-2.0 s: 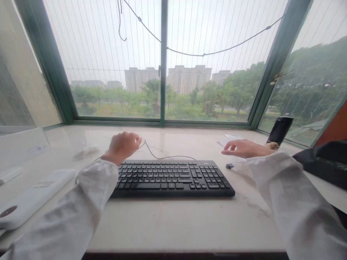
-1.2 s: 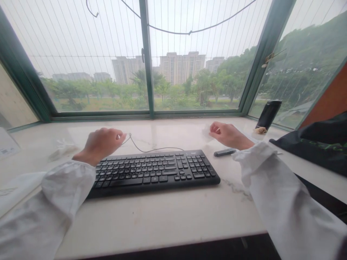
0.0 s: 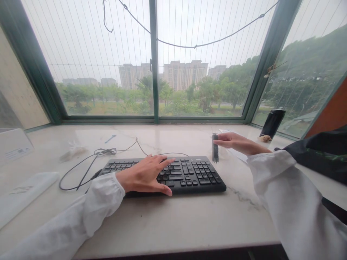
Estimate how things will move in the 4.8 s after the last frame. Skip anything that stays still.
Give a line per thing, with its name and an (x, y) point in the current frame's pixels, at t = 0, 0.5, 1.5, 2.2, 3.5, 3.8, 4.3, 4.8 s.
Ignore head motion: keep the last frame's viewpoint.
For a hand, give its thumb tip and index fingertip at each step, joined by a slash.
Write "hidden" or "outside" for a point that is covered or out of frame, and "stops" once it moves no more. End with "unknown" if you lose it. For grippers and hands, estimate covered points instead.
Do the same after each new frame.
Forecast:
dark gray keyboard cleaning brush: (215, 147) (201, 147) (192, 143) (196, 137) (192, 154) (192, 155) (189, 153) (188, 152)
left hand: (168, 192)/(175, 159) (166, 201)/(178, 159) (168, 165)/(172, 147) (199, 137)/(195, 137) (203, 158)/(198, 160) (202, 158)/(199, 160) (200, 155)/(199, 162) (197, 153)/(195, 159)
right hand: (213, 143)/(220, 146) (199, 141)/(201, 145) (199, 138)/(196, 140) (205, 134)/(204, 139) (201, 157)/(200, 159) (202, 156)/(200, 160) (203, 156)/(201, 156) (206, 165)/(200, 159)

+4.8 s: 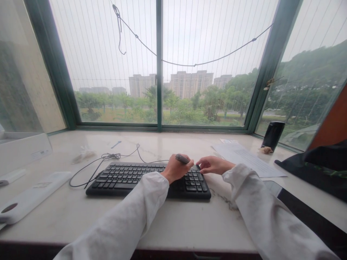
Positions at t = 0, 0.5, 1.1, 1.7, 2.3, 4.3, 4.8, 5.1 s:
dark gray keyboard cleaning brush: (183, 160) (187, 156) (210, 142) (226, 145) (225, 144) (205, 145) (184, 152) (178, 148)
left hand: (192, 161)/(190, 166) (192, 159)/(191, 157) (200, 165)/(194, 168) (195, 165)/(192, 169) (193, 167)/(189, 170) (195, 162)/(195, 159) (191, 152)/(188, 156) (184, 146)/(184, 149)
right hand: (200, 173)/(196, 167) (191, 162)/(184, 145) (211, 135)/(209, 145) (213, 140)/(219, 152) (210, 142)/(219, 152) (198, 152)/(201, 150) (189, 165)/(185, 164) (202, 167)/(199, 165)

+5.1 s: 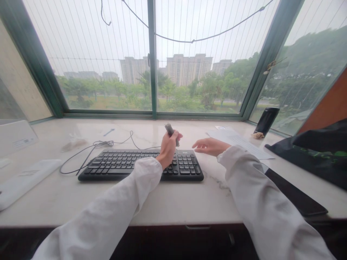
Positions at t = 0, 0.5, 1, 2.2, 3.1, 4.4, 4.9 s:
dark gray keyboard cleaning brush: (172, 134) (166, 136) (196, 132) (217, 136) (200, 134) (202, 134) (207, 135)
left hand: (179, 132)/(179, 135) (174, 130)/(167, 139) (200, 125)/(199, 133) (192, 157)/(193, 152) (191, 157)/(190, 155) stops
right hand: (195, 152)/(193, 150) (195, 151)/(195, 153) (193, 145)/(189, 141) (207, 131)/(211, 144) (189, 134)/(198, 145) (192, 133)/(200, 144) (197, 133)/(203, 141)

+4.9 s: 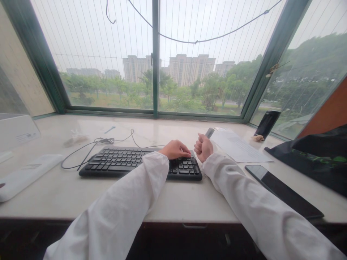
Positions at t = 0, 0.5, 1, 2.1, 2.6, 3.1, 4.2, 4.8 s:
dark gray keyboard cleaning brush: (208, 136) (199, 135) (216, 129) (208, 136) (207, 135) hidden (197, 142) (192, 153)
right hand: (198, 133)/(203, 141) (190, 133)/(195, 142) (204, 128)/(210, 137) (199, 132)/(205, 143) (198, 132)/(203, 143) unknown

